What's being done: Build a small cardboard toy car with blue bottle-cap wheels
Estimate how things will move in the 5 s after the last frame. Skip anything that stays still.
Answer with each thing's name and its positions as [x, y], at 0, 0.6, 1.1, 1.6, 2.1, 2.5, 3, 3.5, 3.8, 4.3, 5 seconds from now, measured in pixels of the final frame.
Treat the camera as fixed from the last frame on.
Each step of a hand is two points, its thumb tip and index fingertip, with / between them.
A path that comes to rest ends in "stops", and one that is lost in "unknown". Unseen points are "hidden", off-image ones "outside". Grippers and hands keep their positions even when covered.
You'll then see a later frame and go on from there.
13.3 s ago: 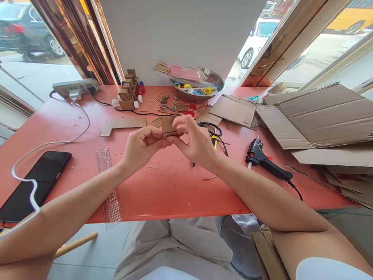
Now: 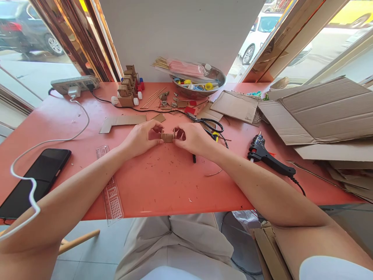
right hand: [174, 140]/[170, 140] [174, 140]/[170, 140] [170, 142]/[166, 133] [169, 139]/[167, 136] [169, 139]/[168, 137] [169, 140]/[167, 136] [168, 140]/[168, 137] [170, 140]/[168, 138] [170, 139]/[167, 137] [170, 139]/[166, 136] [174, 130]/[172, 121]

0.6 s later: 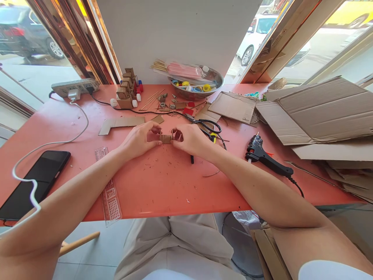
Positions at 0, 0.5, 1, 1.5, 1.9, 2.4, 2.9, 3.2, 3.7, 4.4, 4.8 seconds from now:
right hand: [173, 141]/[169, 141] [169, 143]/[165, 134] [168, 140]/[166, 137] [168, 140]/[167, 138] [168, 140]/[166, 137] [167, 140]/[167, 138] [169, 141]/[167, 139] [169, 140]/[166, 138] [169, 140]/[165, 137] [172, 131]/[170, 122] [170, 142]/[169, 141]

